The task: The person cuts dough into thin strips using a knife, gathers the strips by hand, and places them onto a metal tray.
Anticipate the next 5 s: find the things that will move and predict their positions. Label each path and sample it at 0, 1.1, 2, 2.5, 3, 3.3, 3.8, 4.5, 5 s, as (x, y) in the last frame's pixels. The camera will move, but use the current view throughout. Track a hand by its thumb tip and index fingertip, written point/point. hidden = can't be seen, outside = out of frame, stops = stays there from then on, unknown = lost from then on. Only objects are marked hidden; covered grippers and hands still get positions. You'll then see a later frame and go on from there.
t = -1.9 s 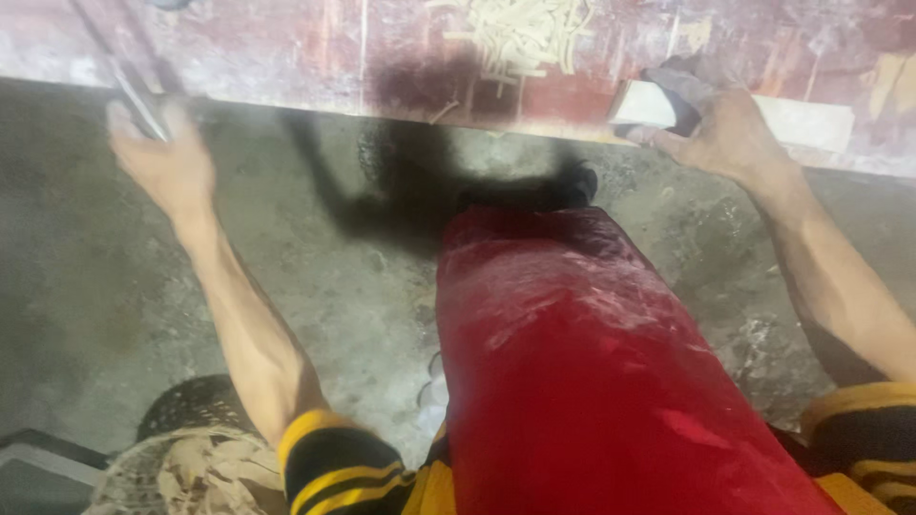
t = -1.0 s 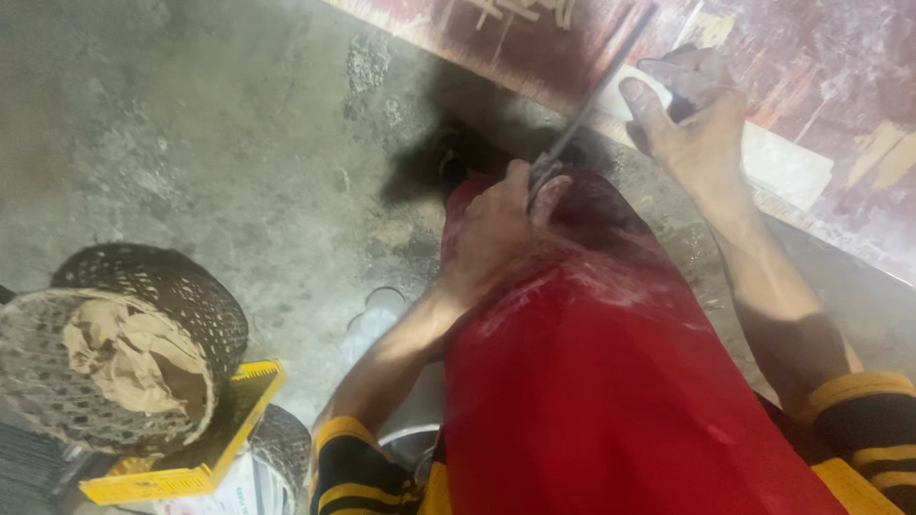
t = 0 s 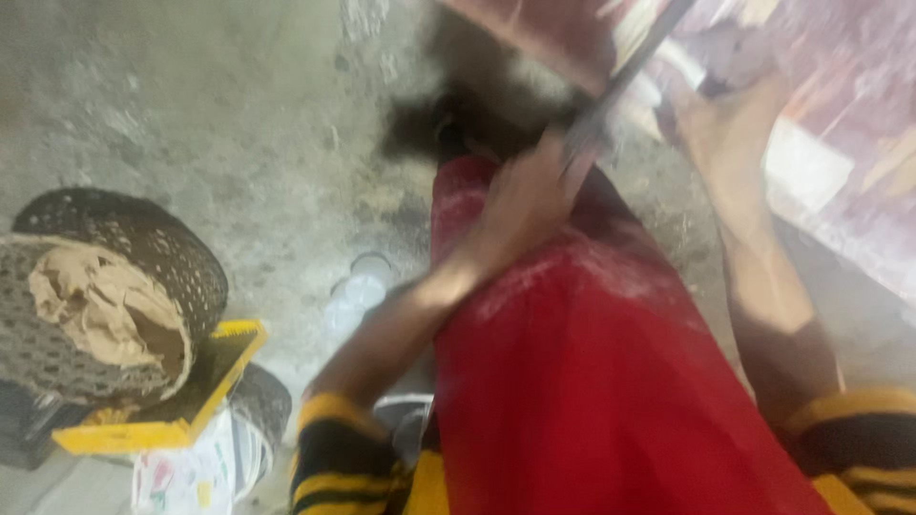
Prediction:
long metal knife: (630, 69) (571, 84) (606, 96) (595, 101) (597, 120) (609, 86) (604, 121) (613, 109) (595, 135)
flat folded dough slab: (744, 126) (716, 118) (716, 129) (732, 120) (727, 131) (736, 127) (737, 134) (749, 129) (740, 138)
left hand: (591, 153)/(564, 160) (542, 190)/(525, 197) (561, 194)/(538, 202) (574, 163)/(545, 169) (558, 208)/(539, 215) (585, 154)/(553, 159) (575, 195)/(544, 200) (581, 190)/(554, 197) (546, 231)/(535, 232)
right hand: (649, 55)/(678, 46) (631, 70)/(636, 59) (623, 66)/(618, 71) (645, 62)/(661, 62) (643, 73)/(637, 65) (647, 71)/(650, 60) (651, 80)/(644, 56) (660, 81)/(659, 65) (659, 83)/(653, 75)

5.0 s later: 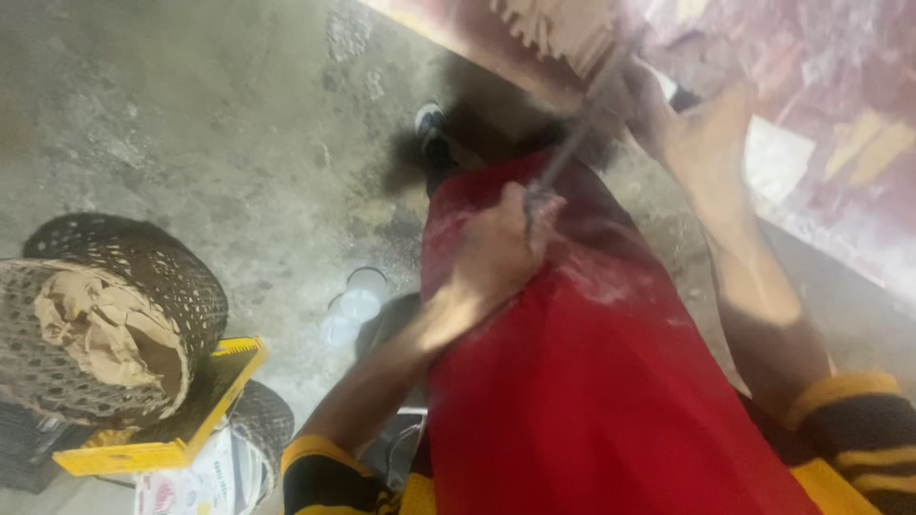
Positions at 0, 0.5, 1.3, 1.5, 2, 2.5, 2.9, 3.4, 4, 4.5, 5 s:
long metal knife: (580, 129) (577, 130) (570, 120) (603, 118) (565, 136) (618, 91) (602, 124) (578, 149) (613, 90) (606, 122) (585, 128)
flat folded dough slab: (723, 126) (726, 132) (723, 127) (727, 131) (725, 131) (737, 132) (730, 137) (727, 145) (733, 130) stops
left hand: (535, 227)/(525, 228) (556, 193)/(530, 191) (545, 203)/(527, 210) (560, 206)/(532, 211) (544, 210)/(526, 216) (594, 162)/(559, 171) (555, 212)/(530, 215) (563, 202)/(536, 208) (579, 177)/(552, 190) (576, 200)/(545, 202) (552, 214)/(532, 223)
right hand: (640, 74)/(634, 67) (629, 76)/(636, 63) (639, 88)/(644, 70) (638, 81)/(642, 65) (636, 87)/(655, 83) (655, 75)/(657, 62) (647, 87)/(654, 65) (636, 92)/(650, 67) (638, 78)/(652, 54) (656, 84)/(657, 63) (651, 93)/(658, 60)

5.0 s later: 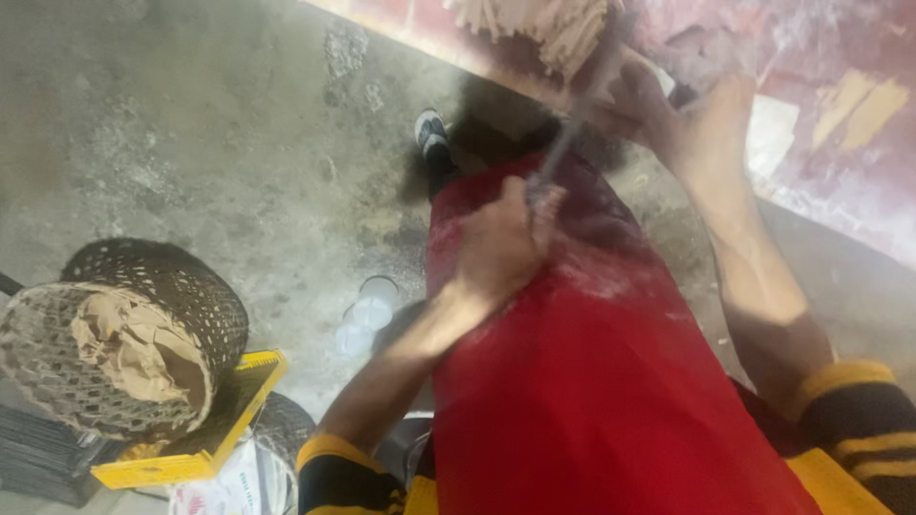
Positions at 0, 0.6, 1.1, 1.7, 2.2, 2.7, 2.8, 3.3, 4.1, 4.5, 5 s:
long metal knife: (575, 120) (584, 131) (601, 103) (613, 102) (596, 123) (614, 93) (619, 78) (626, 98) (621, 109) (630, 89) (515, 42)
flat folded dough slab: (720, 112) (722, 116) (727, 105) (739, 103) (751, 112) (742, 98) (739, 102) (752, 108) (742, 115) (750, 106) (774, 112)
pile of thin dough strips: (535, 24) (535, 24) (535, 24) (535, 24) (535, 24) (535, 24) (535, 24) (535, 24) (535, 24) (535, 24) outside
left hand: (549, 209)/(532, 220) (567, 190)/(538, 197) (576, 181)/(549, 194) (567, 196)/(543, 207) (568, 189)/(539, 190) (583, 176)/(559, 192) (597, 144)/(560, 154) (585, 187)/(554, 197) (576, 190)/(552, 201) (605, 156)/(569, 164) (514, 86)/(489, 77)
right hand: (635, 78)/(637, 44) (635, 75)/(642, 52) (642, 70)/(640, 54) (658, 77)/(654, 48) (643, 69)/(656, 51) (651, 69)/(653, 64) (642, 65)/(647, 72) (672, 83)/(664, 59) (664, 85)/(668, 65) (645, 80)/(656, 62) (673, 69)/(711, 35)

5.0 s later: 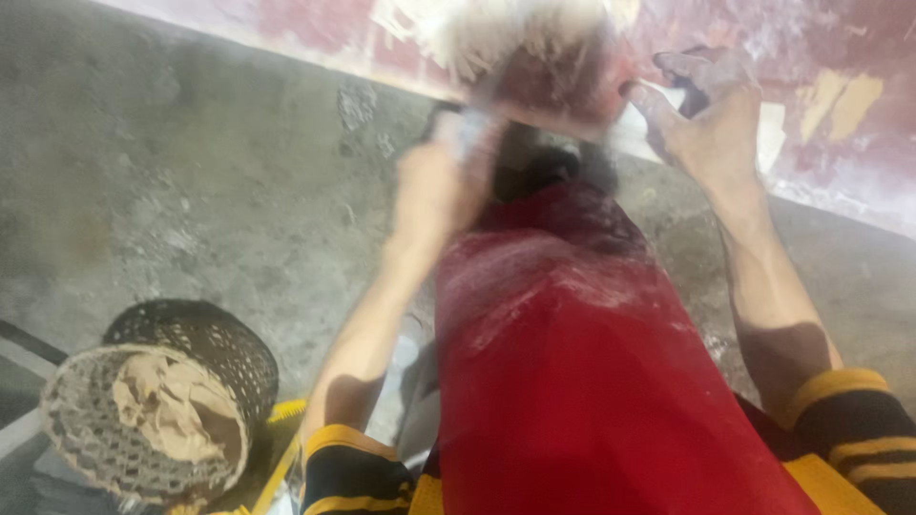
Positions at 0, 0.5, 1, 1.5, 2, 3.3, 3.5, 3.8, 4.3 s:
long metal knife: (484, 93) outside outside stops
flat folded dough slab: (708, 126) (821, 213) stops
pile of thin dough strips: (501, 31) outside (564, 6) outside outside outside outside outside outside
left hand: (493, 128)/(473, 123) outside (446, 79)/(457, 59) (588, 48)/(580, 1) outside outside outside outside outside
right hand: (635, 100)/(665, 68) (643, 92)/(682, 45) (610, 110)/(691, 27) (569, 32)/outside outside outside outside outside outside

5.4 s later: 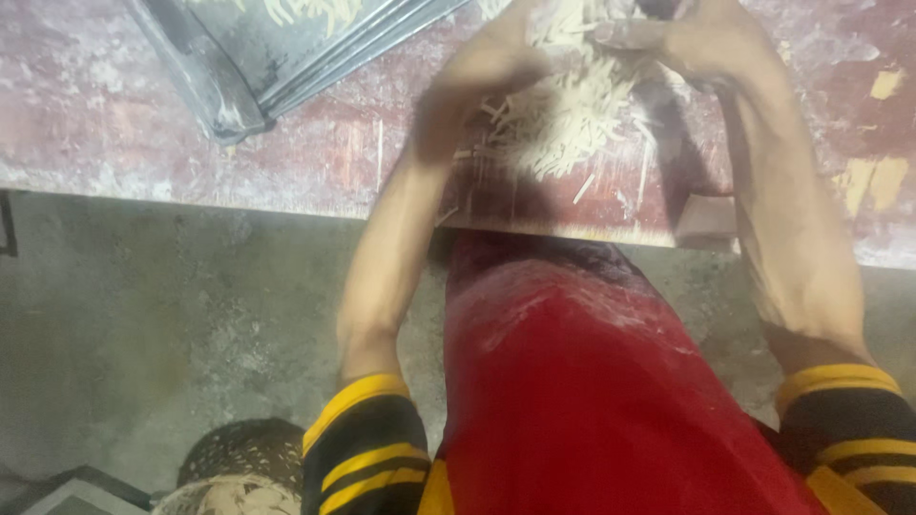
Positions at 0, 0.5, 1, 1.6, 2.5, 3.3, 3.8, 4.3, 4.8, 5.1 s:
pile of thin dough strips: (561, 83) (547, 86) (563, 61) outside outside stops
left hand: (553, 75)/(571, 16) (445, 130)/(400, 100) (548, 40)/(540, 29) outside (467, 60)/(444, 43) (505, 199)/(475, 115) (565, 59)/outside (584, 63)/(561, 7) (529, 141)/(480, 53) (555, 116)/(537, 45)
right hand: (609, 43)/(621, 41) (608, 82)/(666, 11) (615, 36)/(582, 30) outside (520, 33)/outside (552, 159)/(583, 22) (546, 49)/(533, 42) (576, 38)/outside (565, 129)/(556, 6) (563, 99)/(549, 22)

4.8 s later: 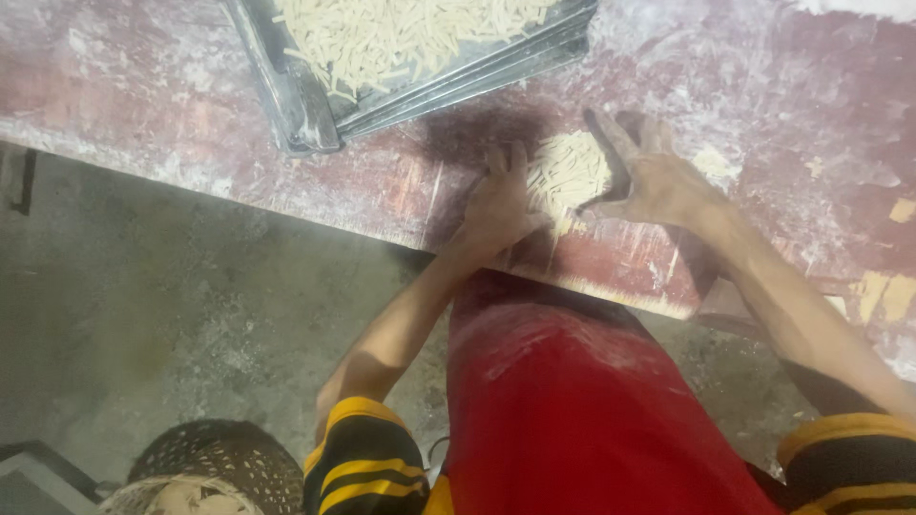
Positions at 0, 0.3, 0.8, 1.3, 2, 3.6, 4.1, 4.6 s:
long metal knife: (291, 83) (291, 83) (291, 83) (291, 83) (291, 83) (280, 111) (573, 151) (566, 213)
flat folded dough slab: (773, 308) (773, 308) (773, 308) (773, 308) (773, 308) (773, 308) (746, 289) (721, 277)
pile of thin dough strips: (379, 31) (379, 31) (379, 31) outside (410, 30) stops
metal tray: (404, 31) (404, 31) (404, 31) outside (422, 37) stops
left hand: (549, 218)/(518, 139) (574, 200)/(566, 140) outside (352, 75)/(337, 63) (537, 164)/(545, 138) (299, 143)/(303, 147) (520, 237)/(526, 222) (530, 284)/(532, 264)
right hand: (583, 214)/(588, 114) (584, 188)/(580, 124) outside (591, 68)/(602, 77) (593, 141)/(590, 119) unknown

